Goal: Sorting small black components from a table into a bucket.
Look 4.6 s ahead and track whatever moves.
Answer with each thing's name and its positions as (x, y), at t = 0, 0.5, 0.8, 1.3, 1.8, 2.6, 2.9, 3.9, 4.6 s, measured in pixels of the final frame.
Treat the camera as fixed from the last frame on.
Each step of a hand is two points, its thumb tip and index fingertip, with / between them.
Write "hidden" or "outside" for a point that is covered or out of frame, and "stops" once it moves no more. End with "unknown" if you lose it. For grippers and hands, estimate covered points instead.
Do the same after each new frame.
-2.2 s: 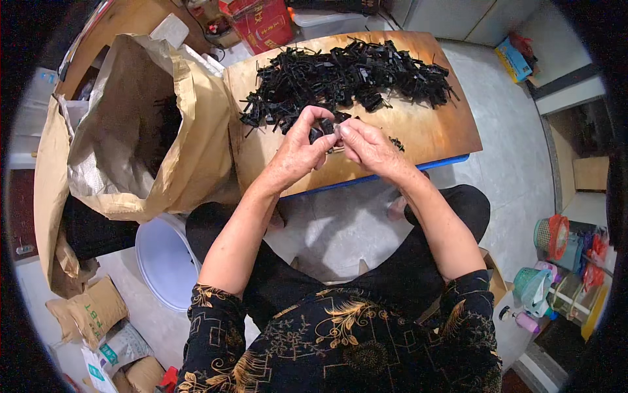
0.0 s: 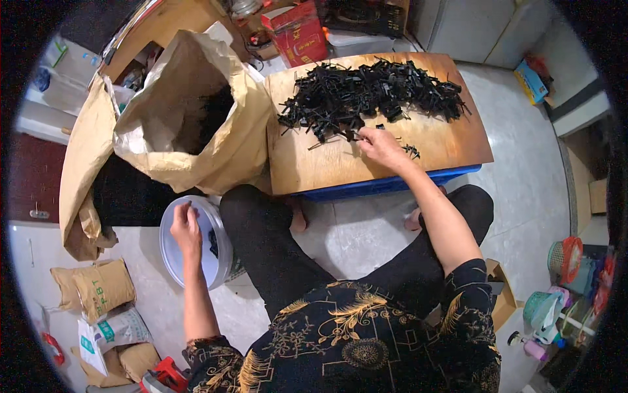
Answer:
small metal trimming blade: hidden hidden hidden hidden hidden (354, 127) (367, 119) hidden hidden
small black plastic component: (355, 136) (349, 134) (341, 124) (334, 127) (342, 133) (326, 117) (350, 134) (352, 127) (351, 125)
left hand: (193, 212)/(190, 205) (340, 130)/(336, 117) (352, 130)/(347, 114) (346, 131)/(341, 119) (352, 142)/(347, 130) (331, 118)/(330, 106) (346, 128)/(355, 117) (350, 132)/(354, 119) (350, 131)/(354, 118)
right hand: (362, 142)/(362, 139) (354, 141)/(354, 141) (359, 140)/(352, 130) (354, 131)/(353, 130) (350, 134)/(349, 138) (360, 125)/(358, 127) (361, 128)/(359, 127) (361, 130)/(354, 127) (354, 128)/(349, 124)

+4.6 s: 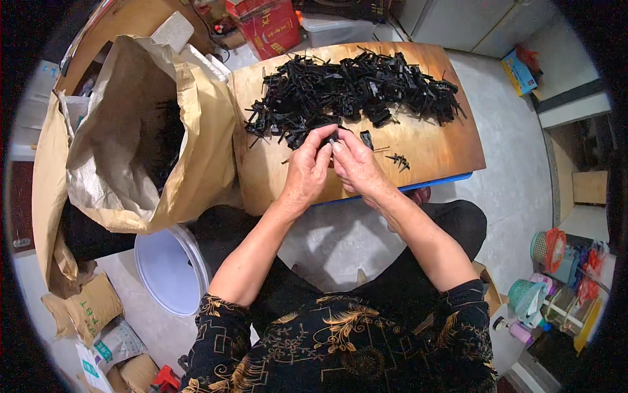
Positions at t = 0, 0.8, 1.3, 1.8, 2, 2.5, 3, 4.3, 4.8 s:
small black plastic component: (331, 138) (313, 170) hidden hidden hidden hidden hidden hidden hidden
small black plastic component: (367, 140) (364, 137) (344, 150) (334, 149) (333, 151) (337, 157) (333, 152) (345, 163) (338, 149)
left hand: (330, 146)/(335, 129) (316, 138)/(317, 149) (350, 162)/(338, 136) (347, 156)/(336, 137) (342, 157)/(335, 140) (344, 167)/(343, 147) (337, 159)/(333, 142) (348, 171)/(356, 150) (335, 158)/(337, 138)
right hand: (336, 143)/(328, 135) (376, 147)/(380, 143) (355, 164)/(356, 164) (351, 160)/(351, 157) (354, 155)/(349, 154) (348, 161)/(348, 168) (341, 155)/(339, 153) (348, 158)/(344, 154) (345, 153)/(333, 148)

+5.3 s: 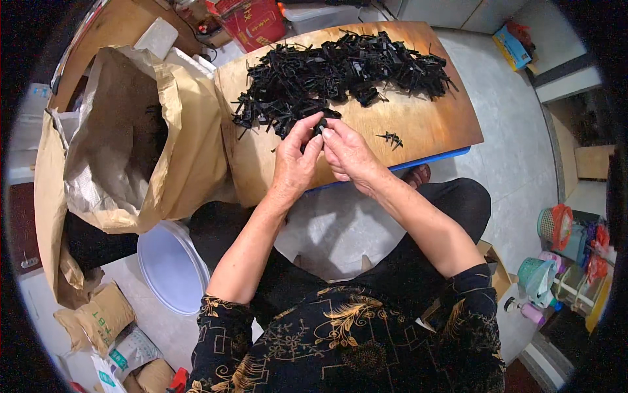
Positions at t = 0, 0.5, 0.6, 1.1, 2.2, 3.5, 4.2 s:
small black plastic component: (320, 127) (287, 132) (246, 155) hidden hidden hidden hidden
small black plastic component: hidden hidden hidden (323, 112) hidden (308, 119) (304, 124)
left hand: (320, 138)/(322, 119) (290, 145)/(290, 121) (250, 167)/(248, 141) (163, 274)/(148, 264) (343, 120)/(334, 96) (318, 130)/(307, 113) (314, 135)/(302, 118)
right hand: (326, 131)/(315, 128) (313, 131)/(306, 132) (336, 123)/(332, 123) (330, 125)/(332, 111) (337, 99)/(342, 82) (319, 121)/(318, 127) (314, 125)/(313, 125)

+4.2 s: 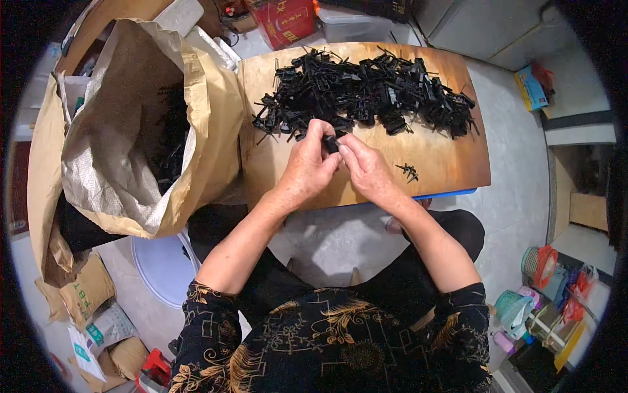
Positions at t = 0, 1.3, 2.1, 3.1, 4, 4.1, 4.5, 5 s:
small metal trimming blade: hidden (370, 139) hidden hidden (364, 135) (364, 136) (358, 136) (355, 137)
small black plastic component: (331, 144) (351, 153) (347, 137) (341, 137) (338, 161) (339, 161) hidden hidden
small black plastic component: (394, 124) (394, 124) (394, 124) (400, 134) (356, 139) (355, 139) (347, 138) (343, 144)
left hand: (338, 156)/(330, 137) (356, 160)/(364, 141) (344, 145)/(350, 128) (342, 146)/(344, 120) (362, 168)/(354, 122) (364, 168)/(356, 127) (359, 152)/(353, 129) (351, 155)/(347, 136)
right hand: (342, 148)/(339, 146) (358, 149)/(351, 138) (353, 141)/(343, 137) (408, 136)/(405, 124) (359, 144)/(359, 148) (359, 144)/(358, 148) (366, 141)/(356, 142) (356, 152)/(352, 157)

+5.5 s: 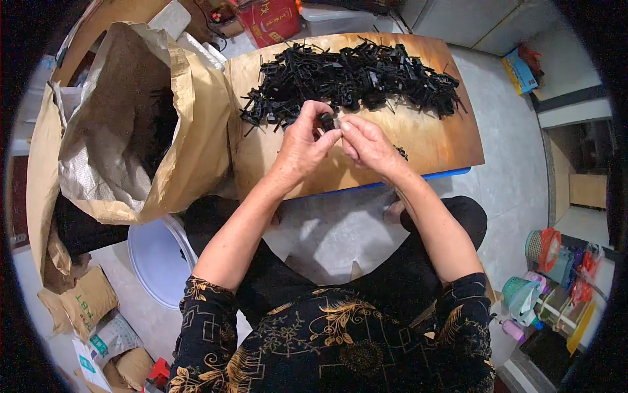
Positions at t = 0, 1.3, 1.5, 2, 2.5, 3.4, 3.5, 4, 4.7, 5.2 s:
small metal trimming blade: (337, 121) (360, 118) (357, 122) (350, 116) hidden hidden hidden hidden (372, 86) (352, 105)
small black plastic component: (327, 123) (331, 125) (338, 137) (341, 124) (337, 121) (157, 240) (149, 248) hidden hidden hidden
left hand: (339, 132)/(328, 114) (329, 124)/(339, 105) (336, 133)/(350, 118) (344, 137)/(348, 116) (337, 131)/(340, 115) (159, 244)/(158, 231) (153, 248)/(150, 237) (293, 180)/(298, 170) (336, 121)/(319, 92) (342, 128)/(328, 103)
right hand: (343, 123)/(336, 135) (349, 125)/(344, 123) (347, 130)/(339, 123) (354, 120)/(343, 121) (344, 123)/(334, 120) (372, 86)/(376, 83) (374, 88)/(377, 82) (361, 95)/(364, 85) (362, 93)/(354, 93) (343, 113)/(336, 115)

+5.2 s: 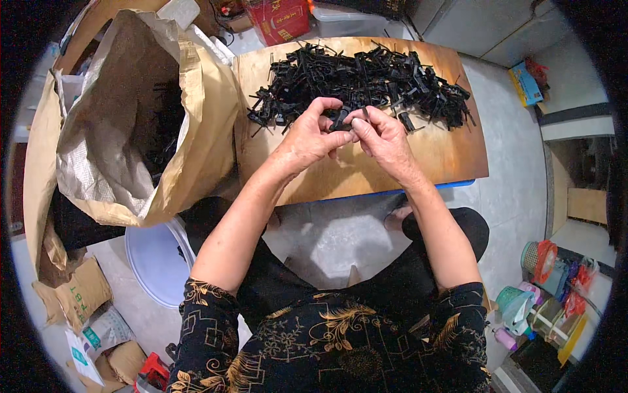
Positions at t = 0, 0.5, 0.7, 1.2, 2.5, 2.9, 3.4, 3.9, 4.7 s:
small metal trimming blade: (365, 113) (355, 131) (374, 112) hidden hidden (370, 122) (359, 122) hidden hidden
small black plastic component: (339, 119) (340, 135) (326, 117) (333, 121) (328, 112) (341, 136) (344, 135) (337, 123) (335, 123)
small black plastic component: hidden (347, 159) (358, 136) (392, 123) (392, 123) (392, 123) (392, 123) (392, 123) (377, 126)
left hand: (354, 136)/(340, 108) (348, 155)/(349, 128) (342, 132)/(333, 111) (347, 133)/(338, 115) (335, 121)/(333, 104) (340, 132)/(350, 115) (350, 147)/(358, 127) (337, 132)/(341, 113) (331, 130)/(336, 112)
right hand: (355, 120)/(348, 122) (349, 142)/(346, 144) (364, 122)/(361, 123) (355, 123)/(346, 128) (351, 123)/(345, 125) (356, 129)/(351, 127) (350, 130)/(344, 128) (346, 126)/(336, 121) (377, 130)/(377, 119)

